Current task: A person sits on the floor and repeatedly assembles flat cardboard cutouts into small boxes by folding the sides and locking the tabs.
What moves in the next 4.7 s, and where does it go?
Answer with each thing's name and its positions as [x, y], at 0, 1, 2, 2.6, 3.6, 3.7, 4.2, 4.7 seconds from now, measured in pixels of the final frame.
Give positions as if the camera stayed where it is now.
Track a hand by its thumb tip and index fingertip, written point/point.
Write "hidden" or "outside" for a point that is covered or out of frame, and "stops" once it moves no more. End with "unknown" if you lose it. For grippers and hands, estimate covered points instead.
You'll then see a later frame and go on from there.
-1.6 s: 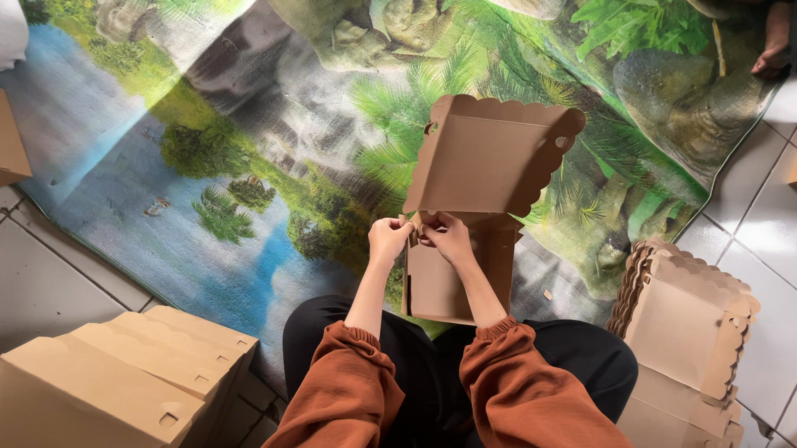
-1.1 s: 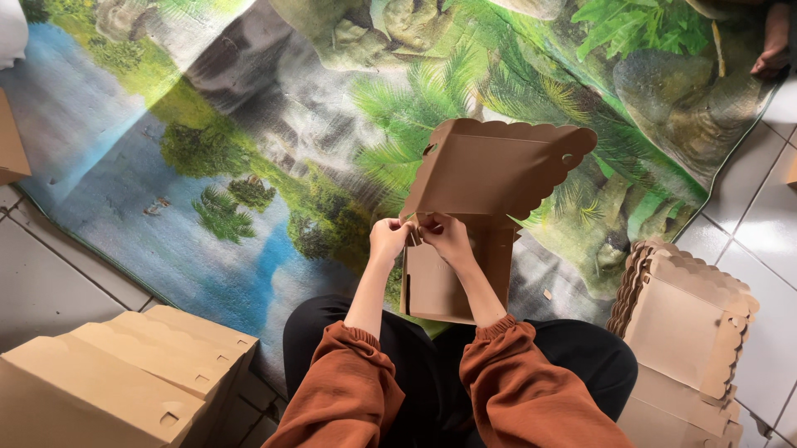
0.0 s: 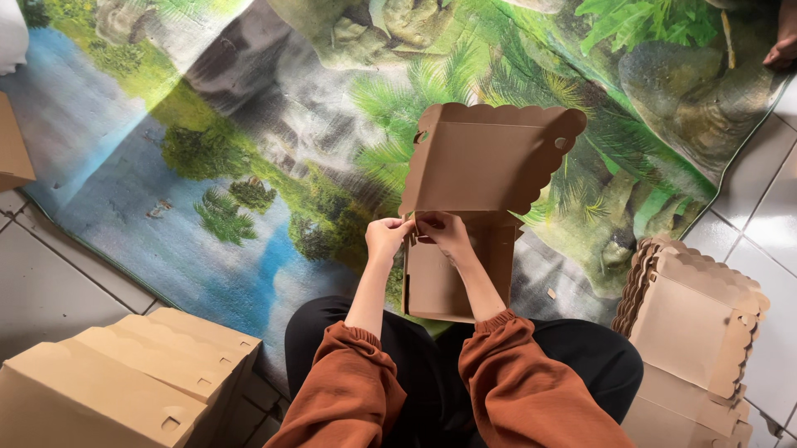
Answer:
brown cardboard box with scalloped lid: [473, 212] [472, 216] [447, 233] [468, 216] [471, 202] [469, 202] [461, 217] [459, 211]
left hand: [412, 224]/[405, 224] [418, 226]/[403, 223] [515, 289]/[494, 266] [516, 304]/[532, 255] [525, 221]/[507, 213] [516, 219]/[511, 219] [501, 230]/[498, 226] [495, 233]/[493, 230]
right hand: [416, 224]/[416, 220] [411, 226]/[409, 222] [514, 233]/[517, 232] [530, 219]/[530, 219] [502, 242]/[508, 233] [509, 239]/[527, 221] [510, 229]/[517, 227] [511, 225]/[516, 224]

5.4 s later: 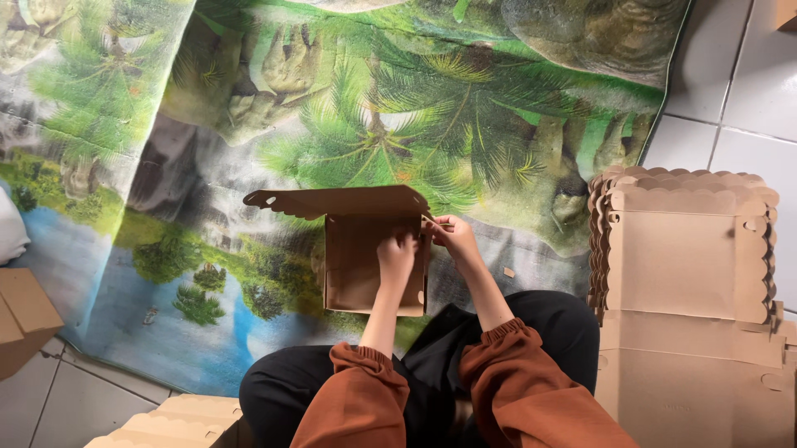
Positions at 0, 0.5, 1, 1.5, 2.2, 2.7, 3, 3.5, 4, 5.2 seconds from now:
brown cardboard box with scalloped lid: [370, 239] [370, 236] [374, 236] [382, 237] [346, 309] [369, 333] [387, 331] [377, 336] [385, 333] [386, 335]
left hand: [412, 236]/[416, 242] [426, 231]/[414, 226] [425, 230]/[423, 230] [325, 290]/[329, 286] [287, 318]/[253, 305] [334, 353]/[331, 353] [362, 385]/[360, 386] [371, 395]/[369, 391] [357, 387]/[359, 383] [361, 382]/[357, 391]
right hand: [425, 221]/[431, 221] [421, 226]/[425, 230] [421, 233]/[427, 241] [422, 231]/[444, 234] [430, 280]/[409, 269] [479, 289]/[519, 272] [390, 378]/[393, 361] [370, 391]/[375, 380] [397, 371]/[401, 373] [382, 373]/[383, 380]

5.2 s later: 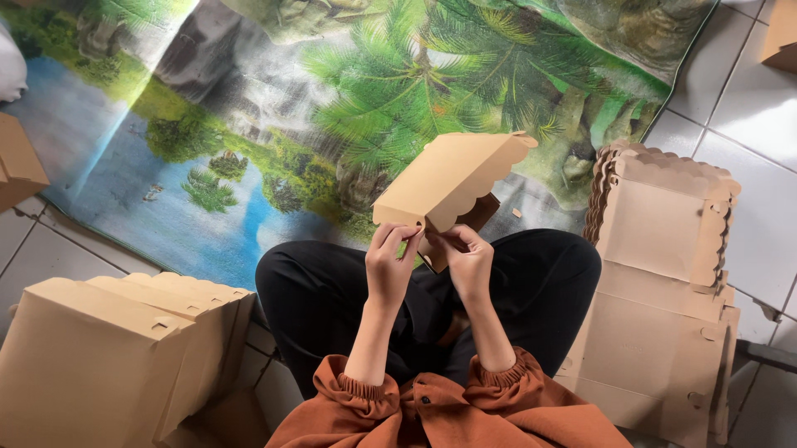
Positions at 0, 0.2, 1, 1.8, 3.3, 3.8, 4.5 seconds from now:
brown cardboard box with scalloped lid: [448, 193] [449, 191] [455, 191] [442, 195] [406, 169] [404, 170] [391, 193]
left hand: [419, 229]/[416, 234] [417, 230]/[416, 234] [420, 243]/[423, 236] [414, 244]/[412, 236] [350, 182]/[351, 183] [349, 184]/[351, 184] [338, 208]/[357, 200]
right hand: [431, 233]/[433, 238] [431, 236]/[432, 241] [425, 236]/[426, 234] [419, 246]/[422, 250] [487, 202]/[479, 198] [491, 194]/[485, 186] [458, 208]/[460, 201]

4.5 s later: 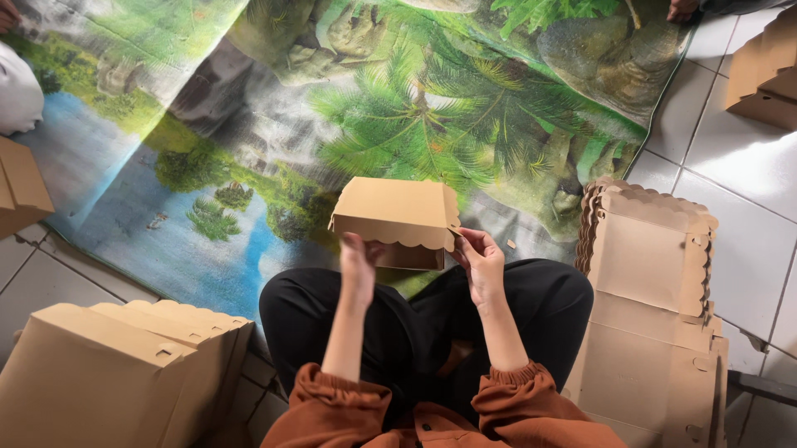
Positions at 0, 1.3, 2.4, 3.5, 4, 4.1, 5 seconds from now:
brown cardboard box with scalloped lid: [396, 221] [383, 225] [388, 226] [392, 224] [401, 225] [401, 225] [414, 217]
left hand: [345, 235]/[362, 228] [425, 255]/[420, 256] [443, 254]/[433, 251] [430, 253]/[428, 261] [425, 287]/[410, 280] [381, 271]/[376, 273] [381, 239]/[357, 228]
right hand: [459, 236]/[462, 230] [436, 248]/[437, 244] [440, 254]/[437, 251] [435, 247]/[434, 245] [454, 249]/[450, 251] [458, 253]/[467, 247] [445, 267]/[451, 233]

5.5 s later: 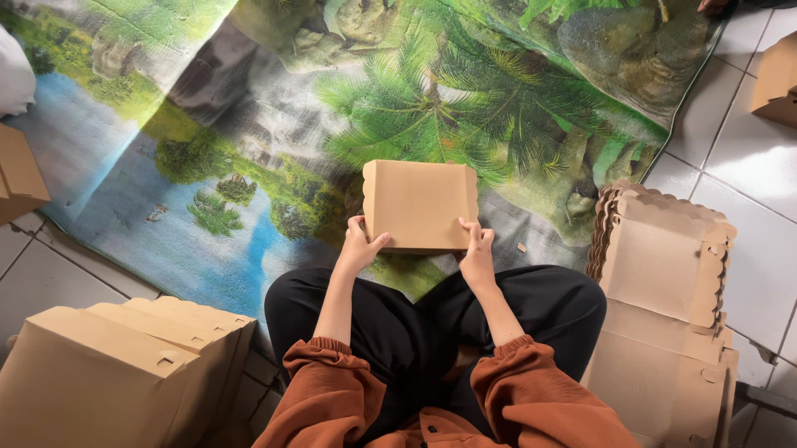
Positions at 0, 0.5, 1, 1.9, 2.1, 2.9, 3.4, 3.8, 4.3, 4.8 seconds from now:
left hand: [392, 237]/[364, 220] [405, 250]/[374, 223] [419, 248]/[387, 226] [395, 233]/[382, 240] [396, 232]/[384, 241] [396, 239]/[381, 246] [396, 239]/[381, 245] [392, 239]/[369, 226] [402, 255]/[372, 216] [392, 254]/[378, 231]
right hand: [453, 253]/[464, 226] [451, 256]/[466, 221] [419, 259]/[426, 222] [411, 270]/[424, 264] [403, 254]/[409, 250] [415, 254]/[423, 254] [472, 229]/[485, 217] [465, 239]/[479, 220] [465, 245]/[470, 211] [467, 244]/[466, 215]

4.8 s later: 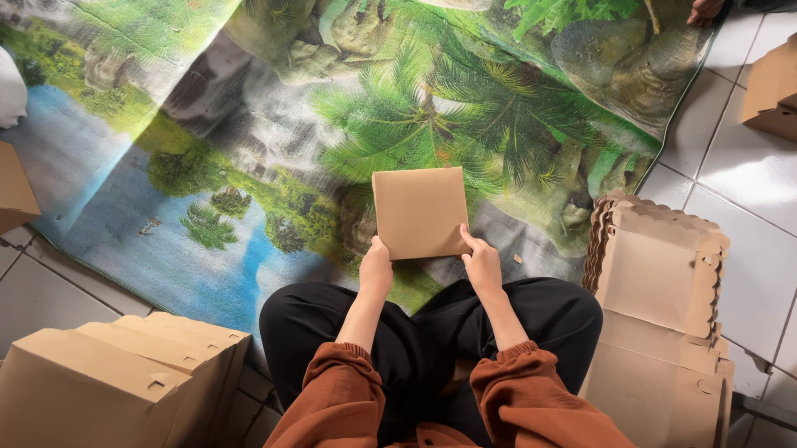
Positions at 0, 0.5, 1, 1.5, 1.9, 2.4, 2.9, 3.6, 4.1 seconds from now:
brown cardboard box with scalloped lid: [421, 213] [429, 202] [207, 263] outside [59, 412] stops
flat scalloped cardboard cutout: [651, 329] [651, 329] [651, 329] [651, 329] [651, 329] [651, 329] outside [754, 266] [433, 183]
left hand: [389, 266]/[375, 243] [417, 253]/[392, 233] [155, 401]/[117, 386] outside outside outside [613, 419]/[621, 404] [417, 260]/[423, 252] [375, 255]/[354, 248]
right hand: [465, 256]/[463, 227] [469, 228]/[489, 222] [506, 242]/[498, 236] [511, 242]/[498, 239] [601, 324]/[592, 306] outside outside outside/[790, 365] [377, 307]/[382, 268]

